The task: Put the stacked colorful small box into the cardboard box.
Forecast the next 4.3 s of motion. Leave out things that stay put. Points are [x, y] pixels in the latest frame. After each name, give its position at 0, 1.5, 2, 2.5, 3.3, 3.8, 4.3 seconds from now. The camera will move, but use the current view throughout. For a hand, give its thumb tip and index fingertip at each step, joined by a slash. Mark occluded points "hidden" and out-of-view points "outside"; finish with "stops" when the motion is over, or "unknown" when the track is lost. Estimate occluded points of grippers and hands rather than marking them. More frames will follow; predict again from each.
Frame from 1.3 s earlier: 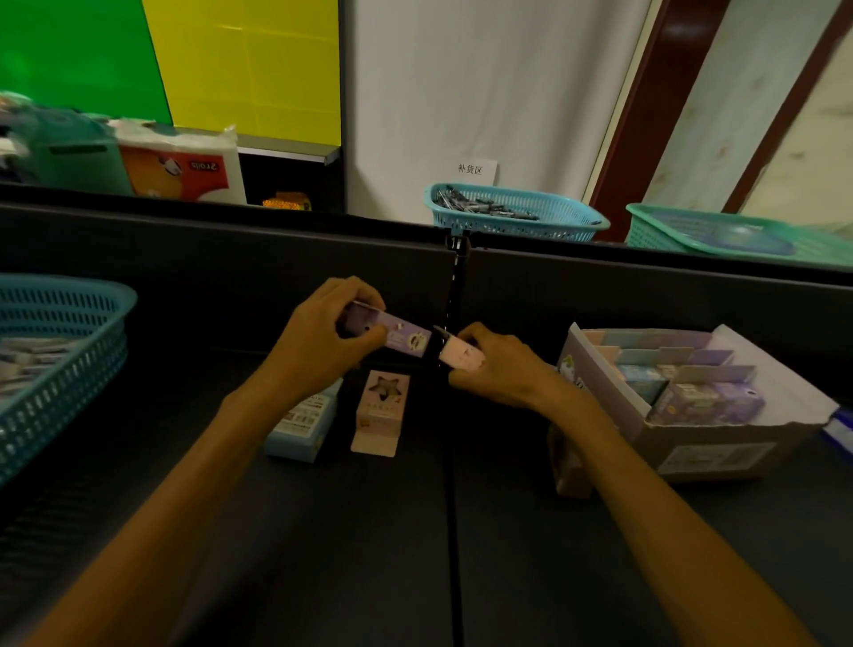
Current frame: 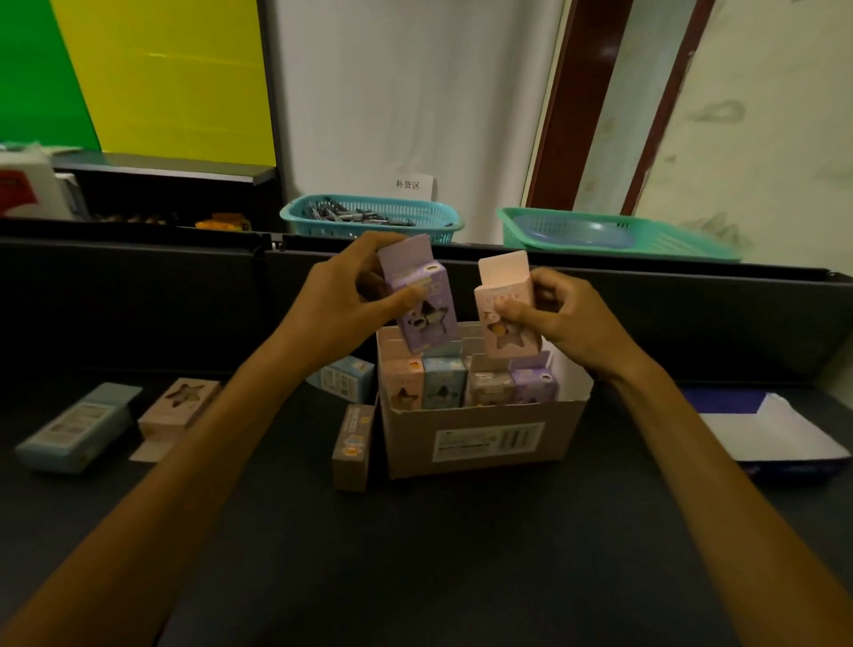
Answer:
small purple box: [424, 304] [427, 309] [412, 301] [377, 288] [392, 291] [497, 322] [549, 377]
small pink box with star window: [508, 315] [516, 296] [482, 328] [416, 379] [408, 382] stops
left hand: [420, 289]/[411, 239] [428, 302]/[422, 248] [411, 295]/[402, 240] [375, 281]/[364, 224] [389, 285]/[377, 228] [504, 316]/[499, 258] [560, 382]/[566, 335]
right hand: [501, 303]/[505, 282] [522, 278]/[530, 253] [485, 319]/[489, 291] [420, 377]/[408, 337] [433, 359]/[428, 328] [534, 340]/[530, 308] [559, 346]/[556, 315]

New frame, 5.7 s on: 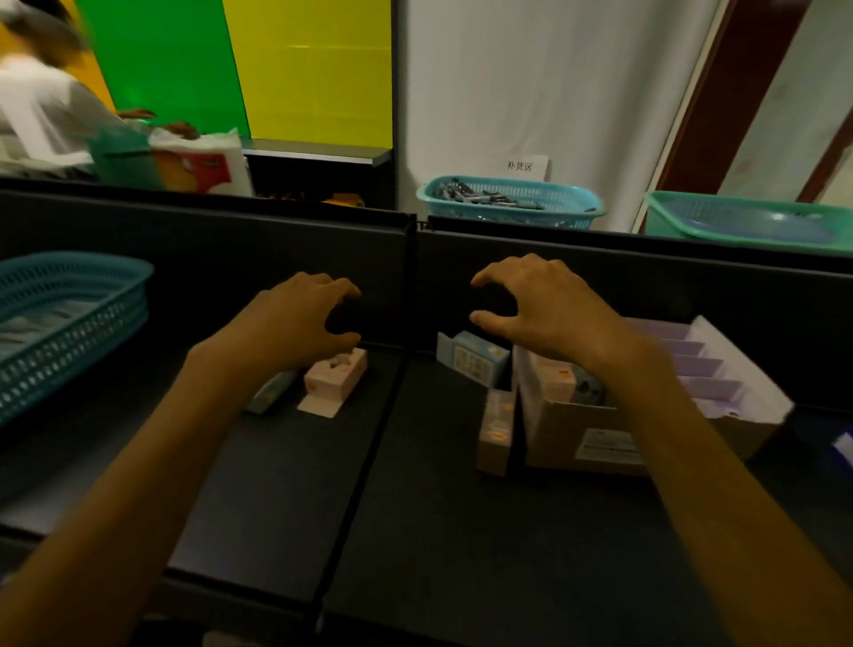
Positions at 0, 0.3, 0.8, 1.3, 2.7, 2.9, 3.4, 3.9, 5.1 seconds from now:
small pink box with star window: [335, 376] [335, 376] [347, 387] [342, 349] [566, 306] [586, 297] [587, 295] [575, 291] [594, 313]
small light blue box: [476, 359] [476, 359] [452, 368] [429, 333] [674, 320] [689, 319] [668, 331] [612, 349] [593, 382]
left hand: [361, 334]/[362, 282] [341, 363]/[344, 320] [349, 405]/[360, 351] [347, 380]/[348, 321] [558, 304]/[555, 257] [578, 290]/[570, 268] [580, 302]/[576, 257] [565, 300]/[556, 244] [581, 311]/[578, 269]
right hand: [469, 312]/[468, 269] [418, 343]/[422, 305] [445, 360]/[447, 324] [411, 341]/[431, 311] [690, 341]/[688, 302] [712, 314]/[706, 304] [685, 334]/[693, 277] [627, 343]/[620, 302] [597, 389]/[582, 352]

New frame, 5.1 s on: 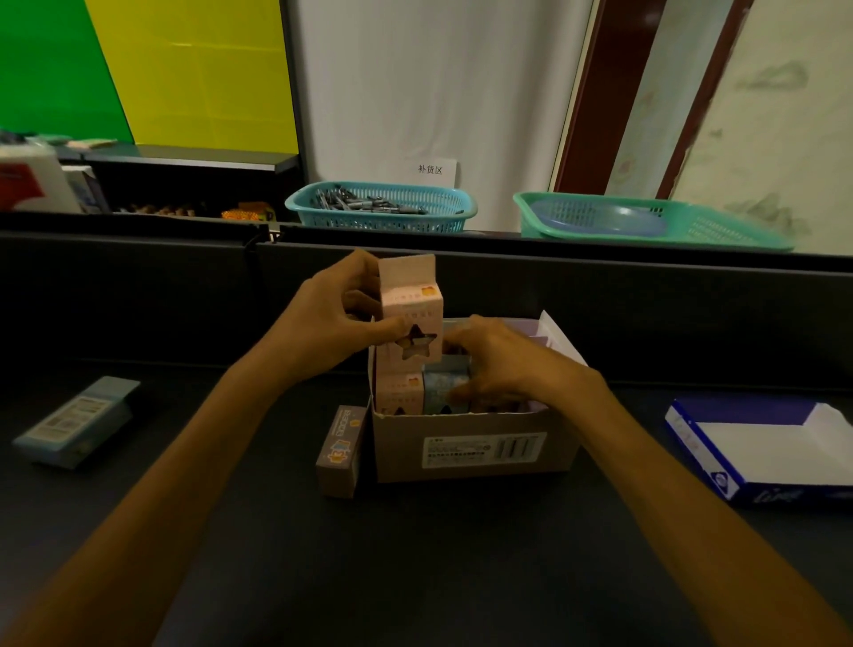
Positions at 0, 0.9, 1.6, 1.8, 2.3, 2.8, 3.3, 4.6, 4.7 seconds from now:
small pink box with star window: [412, 321] [429, 382] [405, 393] [404, 393] [398, 397] stops
small light blue box: [75, 424] [75, 424] [75, 424] [75, 424] [75, 424] [75, 424] [75, 424] [102, 403] [116, 390]
small brown box: [343, 451] [343, 451] [343, 451] [343, 451] [343, 451] [343, 451] [343, 451] [239, 406] [248, 380]
left hand: [404, 320]/[399, 277] [427, 390]/[454, 327] [390, 393]/[411, 363] [387, 396]/[405, 366] [372, 345]/[377, 297] [231, 370]/[243, 312] [114, 426]/[113, 355] [125, 420]/[145, 373] [131, 394]/[151, 352]
right hand: [445, 394]/[432, 358] [491, 364]/[482, 316] [493, 369]/[485, 323] [489, 371]/[482, 326] [465, 363]/[455, 321] [356, 344]/[353, 293] [243, 412]/[272, 362] [229, 406]/[242, 365] [235, 373]/[254, 340]

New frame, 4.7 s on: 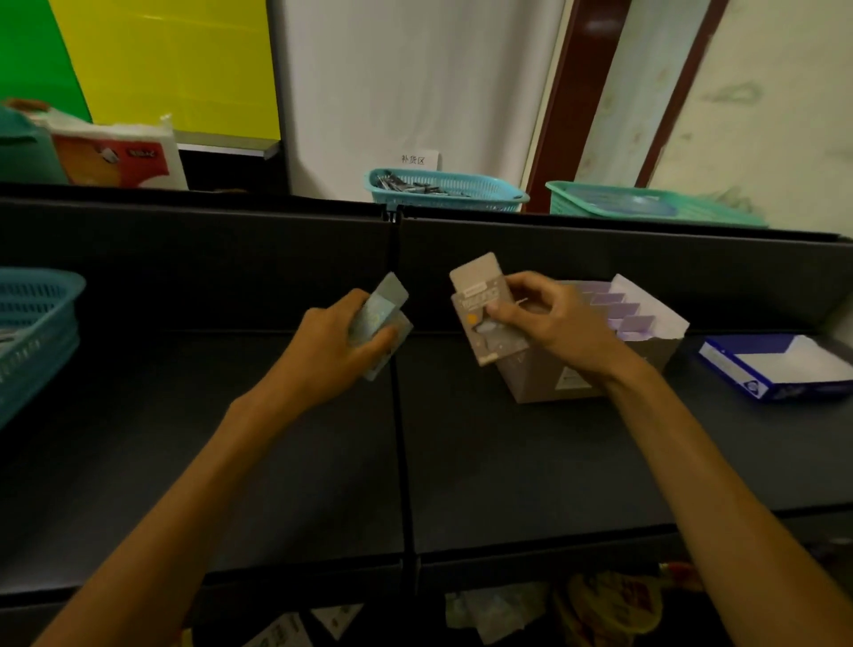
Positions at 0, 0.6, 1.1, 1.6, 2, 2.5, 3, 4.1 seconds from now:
small light blue box: [381, 327] [595, 259] [616, 305] [595, 316] [588, 326] [583, 331] [582, 332] hidden
small brown box: [488, 313] [646, 281] [660, 286] [642, 302] [621, 322] [614, 330] [619, 330] hidden
left hand: [393, 329]/[385, 300] [585, 260]/[570, 218] [604, 308]/[609, 258] [586, 325]/[597, 284] [583, 338]/[590, 302] [574, 337]/[578, 315] [556, 303]/[551, 270] [32, 473]/[20, 387]
right hand: [492, 305]/[486, 284] [655, 279]/[658, 250] [664, 295]/[661, 261] [643, 310]/[636, 278] [620, 335]/[602, 310] [609, 334]/[596, 316] [609, 298]/[595, 271] [181, 423]/[183, 346]

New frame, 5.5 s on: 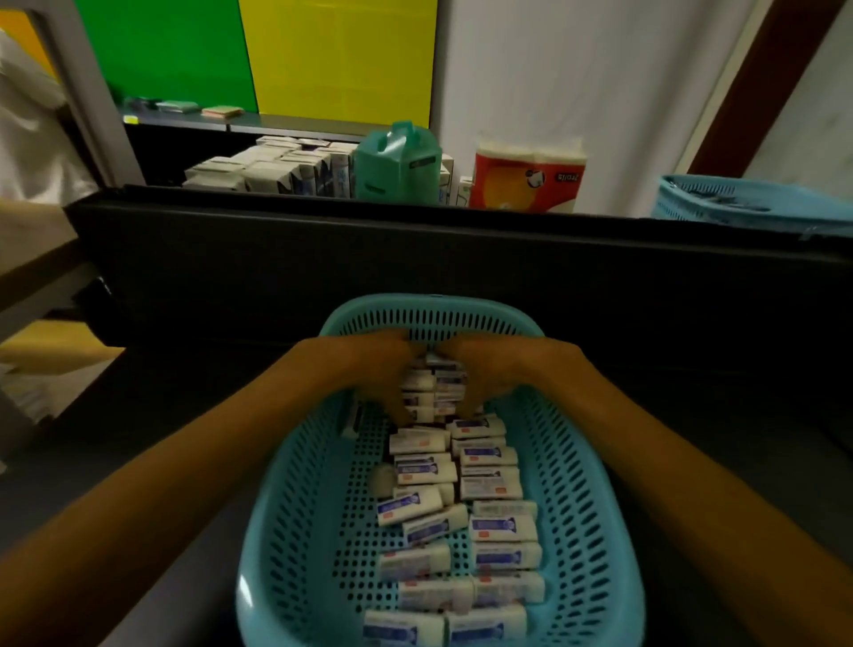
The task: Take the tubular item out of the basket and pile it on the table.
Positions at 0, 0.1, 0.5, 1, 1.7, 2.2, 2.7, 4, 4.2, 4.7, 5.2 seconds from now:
bunch of small white tubes: [417, 388] [418, 389] [430, 385] [437, 385] [411, 362] [468, 324] outside outside outside outside outside
bunch of small white tubes: [450, 382] [450, 384] [455, 384] [460, 382] [463, 369] [613, 355] outside outside outside outside outside
left hand: [411, 423]/[428, 357] [413, 423]/[430, 357] [418, 423]/[432, 374] [421, 416]/[426, 387] [407, 397]/[415, 361] [480, 378]/[480, 333] outside outside outside outside outside
right hand: [455, 412]/[434, 355] [453, 413]/[434, 353] [454, 418]/[452, 375] [459, 414]/[466, 387] [455, 403]/[455, 375] [577, 383]/[581, 355] outside outside outside outside outside

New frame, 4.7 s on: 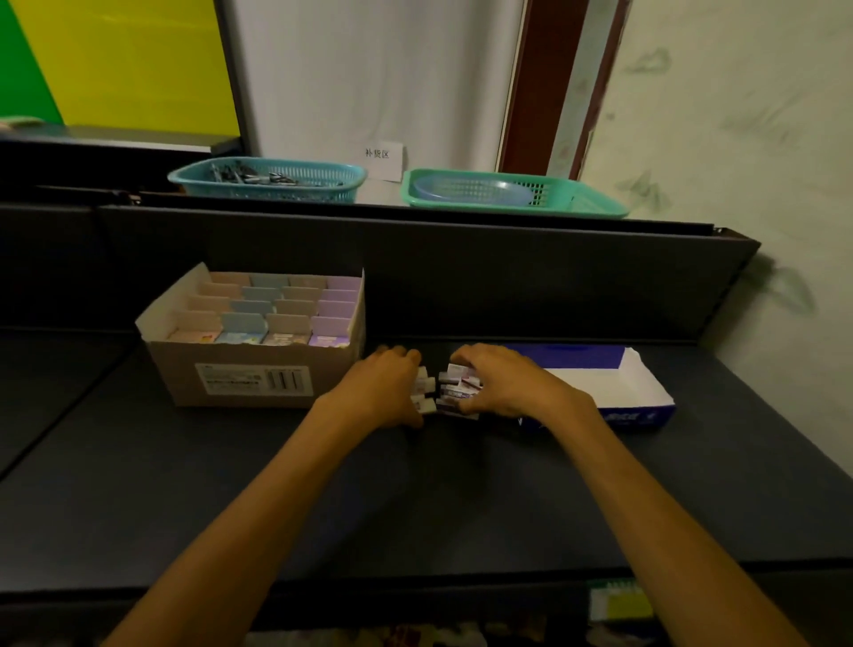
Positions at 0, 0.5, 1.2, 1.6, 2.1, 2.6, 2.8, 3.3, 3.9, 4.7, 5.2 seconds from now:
left hand: [421, 416]/[422, 355] [418, 407]/[413, 329] outside outside outside outside outside outside outside outside outside
right hand: [458, 406]/[449, 356] [451, 387]/[448, 326] outside outside outside outside outside outside outside outside outside

